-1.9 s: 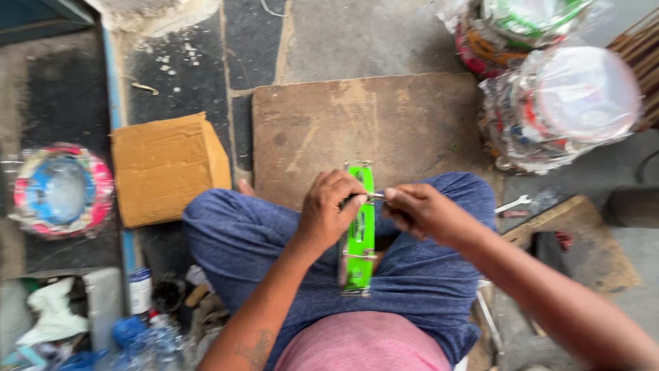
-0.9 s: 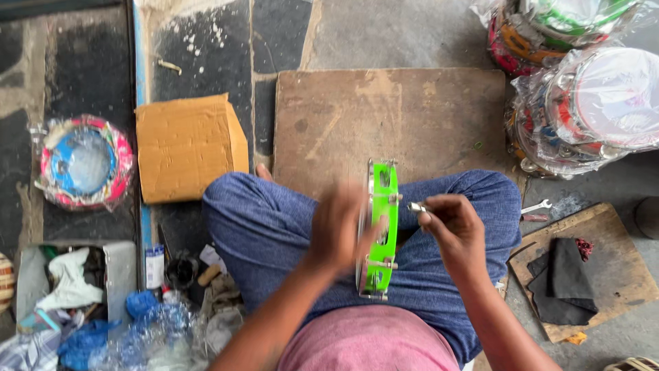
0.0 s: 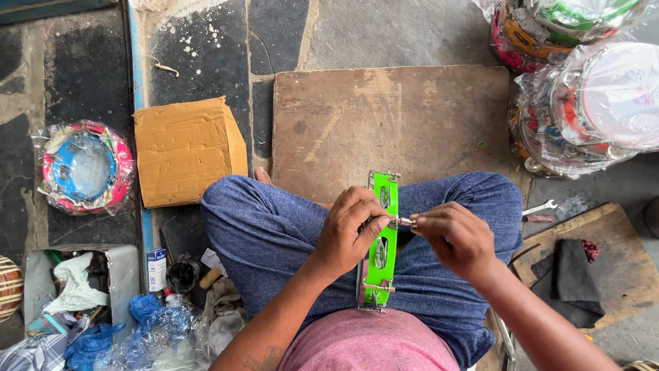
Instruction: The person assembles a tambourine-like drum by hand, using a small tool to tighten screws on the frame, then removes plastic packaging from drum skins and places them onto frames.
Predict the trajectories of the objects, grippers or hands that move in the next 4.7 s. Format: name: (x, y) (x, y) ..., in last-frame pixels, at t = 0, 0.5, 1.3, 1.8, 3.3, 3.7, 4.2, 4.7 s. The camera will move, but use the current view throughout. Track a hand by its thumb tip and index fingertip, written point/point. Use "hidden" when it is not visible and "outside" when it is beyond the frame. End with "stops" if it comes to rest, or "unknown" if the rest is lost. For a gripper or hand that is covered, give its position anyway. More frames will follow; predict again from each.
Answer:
green tambourine with white head: (380, 241) (387, 241) (389, 239) (388, 242) (386, 241) (383, 239) (384, 226) (393, 235)
small metal tuning key: (407, 222) (414, 234) (408, 224) (414, 227) (406, 219) (403, 219) (403, 246) (409, 262)
left hand: (388, 220)/(383, 216) (398, 229)/(391, 226) (386, 222)/(383, 218) (385, 221)/(381, 216) (382, 216)/(378, 212) (378, 216)/(374, 212) (378, 242)/(376, 236) (391, 256)/(387, 246)
right hand: (416, 224)/(421, 222) (421, 226)/(423, 227) (413, 220)/(413, 243) (408, 238)/(415, 218) (409, 210)/(418, 222) (405, 220)/(410, 215) (407, 254)/(414, 244) (417, 249)/(420, 263)

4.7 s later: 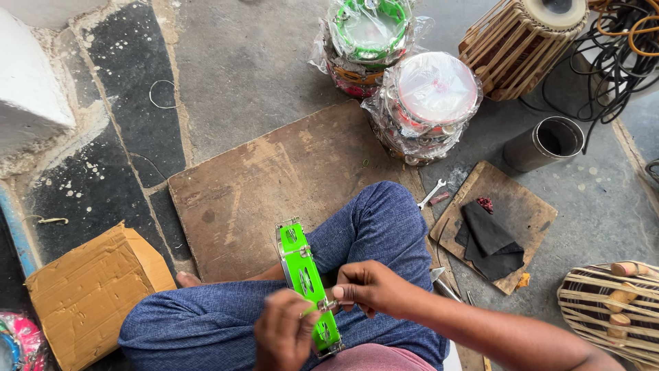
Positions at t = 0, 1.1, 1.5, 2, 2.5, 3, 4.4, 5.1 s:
green tambourine with white head: (307, 286) (297, 274) (301, 274) (303, 284) (302, 285) (300, 288) (304, 291) (302, 307)
small metal tuning key: (334, 304) (333, 320) (333, 320) (343, 283) (333, 282) (327, 288) (337, 302) (360, 295)
left hand: (313, 307)/(305, 299) (289, 286)/(284, 277) (292, 280)/(289, 271) (299, 299)/(295, 292) (294, 302)/(292, 294) (293, 302)/(292, 293) (311, 312)/(305, 304) (295, 275)/(289, 271)
right hand: (334, 289)/(344, 299) (334, 316)/(344, 316) (337, 321)/(343, 313) (354, 286)/(347, 279) (343, 286)/(339, 278) (337, 290)/(334, 285) (343, 293)/(347, 294) (369, 294)/(366, 291)

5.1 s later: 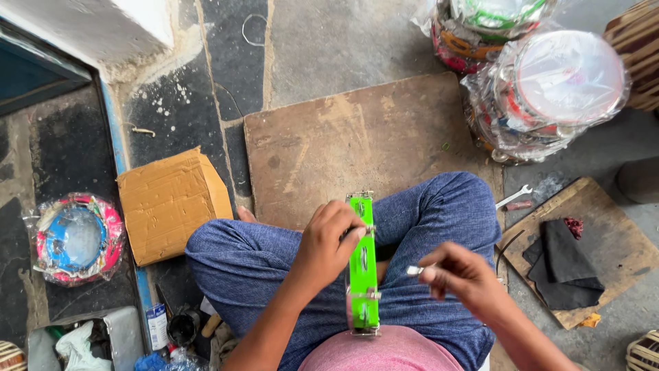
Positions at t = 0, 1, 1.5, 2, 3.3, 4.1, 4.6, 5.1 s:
green tambourine with white head: (362, 264) (367, 252) (372, 253) (373, 255) (362, 237) (360, 241) stops
small metal tuning key: (416, 270) (384, 251) (391, 260) (393, 266) (383, 292) (381, 247) (380, 243) (390, 257)
left hand: (362, 232)/(357, 226) (368, 253)/(366, 246) (375, 260)/(374, 253) (372, 215)/(369, 204) (361, 238)/(360, 229) (363, 249)/(362, 238) (356, 247)/(360, 240) (366, 258)/(366, 255)
right hand: (427, 272)/(423, 268) (397, 262)/(396, 251) (399, 255)/(402, 258) (402, 260)/(398, 263) (389, 289)/(390, 290) (391, 256)/(395, 246) (386, 252)/(388, 244) (396, 249)/(400, 252)

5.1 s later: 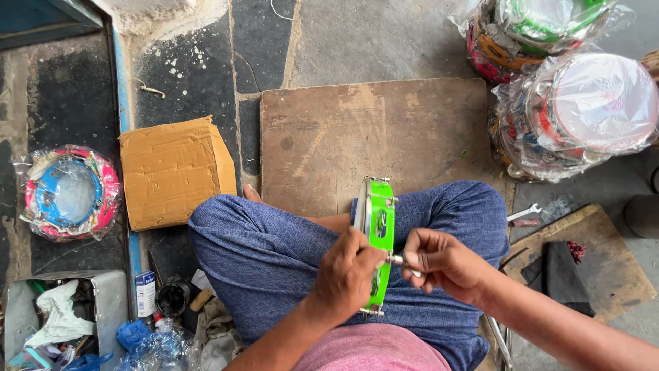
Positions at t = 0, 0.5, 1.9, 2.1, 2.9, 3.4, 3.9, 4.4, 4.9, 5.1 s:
green tambourine with white head: (377, 245) (376, 255) (373, 267) (374, 268) (373, 264) (361, 265) (377, 258) (372, 256) stops
small metal tuning key: (402, 262) (415, 289) (401, 238) (401, 244) (396, 298) (437, 281) (400, 262) (395, 264) (395, 249) (397, 236)
left hand: (379, 261)/(380, 257) (388, 217)/(381, 213) (386, 238)/(377, 234) (385, 244)/(377, 239) (390, 223)/(391, 210) (363, 229)/(360, 222) (382, 267)/(382, 256) (378, 264)/(378, 256) (377, 247)/(375, 241) (384, 238)/(381, 232)
right hand: (409, 255)/(413, 258) (423, 291)/(429, 289) (409, 234)/(416, 234) (412, 243)/(418, 243) (405, 299)/(410, 297) (455, 279)/(449, 281) (411, 274)/(414, 264) (404, 277)/(403, 266) (407, 257)/(406, 252) (403, 240)/(406, 238)

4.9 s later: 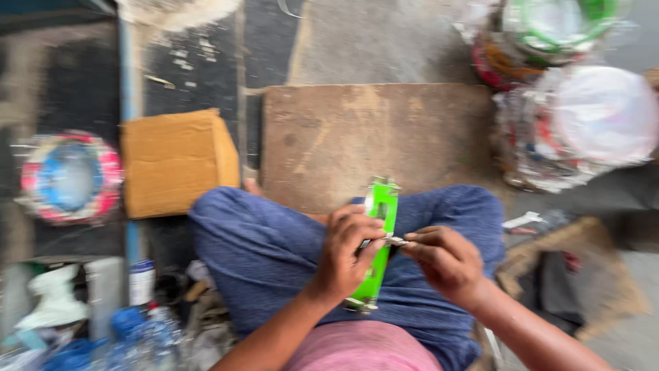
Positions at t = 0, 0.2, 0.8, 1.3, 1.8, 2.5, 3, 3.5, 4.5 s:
green tambourine with white head: (376, 244) (376, 245) (368, 241) (373, 249) (376, 252) (382, 254) (379, 232) (378, 229) (371, 242)
small metal tuning key: (398, 242) (401, 229) (391, 212) (393, 244) (392, 264) (415, 240) (401, 245) (401, 254) (416, 234)
left hand: (380, 240)/(379, 234) (388, 231)/(386, 225) (378, 213)/(377, 207) (379, 244)/(377, 238) (375, 223)/(372, 206) (382, 234)/(390, 225) (379, 242)/(389, 230) (377, 250)/(390, 240) (380, 225)/(380, 210)
right hand: (409, 251)/(410, 246) (406, 235)/(410, 232) (402, 219)/(406, 217) (397, 252)/(403, 244) (401, 254)/(400, 269) (422, 250)/(426, 235) (405, 255)/(411, 242) (409, 254)/(413, 254) (423, 245)/(426, 233)

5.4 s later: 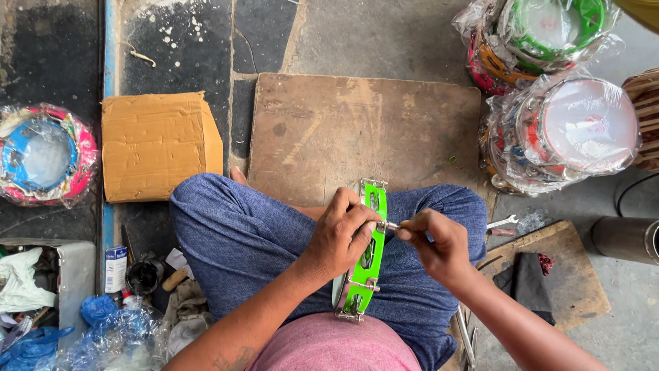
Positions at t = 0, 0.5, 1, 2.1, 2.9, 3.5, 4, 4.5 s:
green tambourine with white head: (364, 250) (370, 233) (367, 241) (360, 241) (373, 233) (372, 239) (362, 239) (356, 239)
small metal tuning key: (393, 227) (395, 259) (382, 281) (386, 229) (393, 272) (407, 235) (387, 224) (382, 217)
left hand: (372, 226)/(374, 219) (374, 264)/(377, 253) (384, 214)/(380, 203) (371, 231)/(369, 225) (376, 252)/(366, 230) (376, 221)/(373, 212) (370, 221)/(366, 215) (363, 214)/(361, 209)
right hand: (401, 233)/(409, 230) (412, 253)/(413, 256) (395, 279)/(398, 280) (393, 237)/(403, 233) (403, 272)/(404, 270) (416, 246)/(418, 236) (395, 235)/(394, 224) (394, 222)/(397, 218)

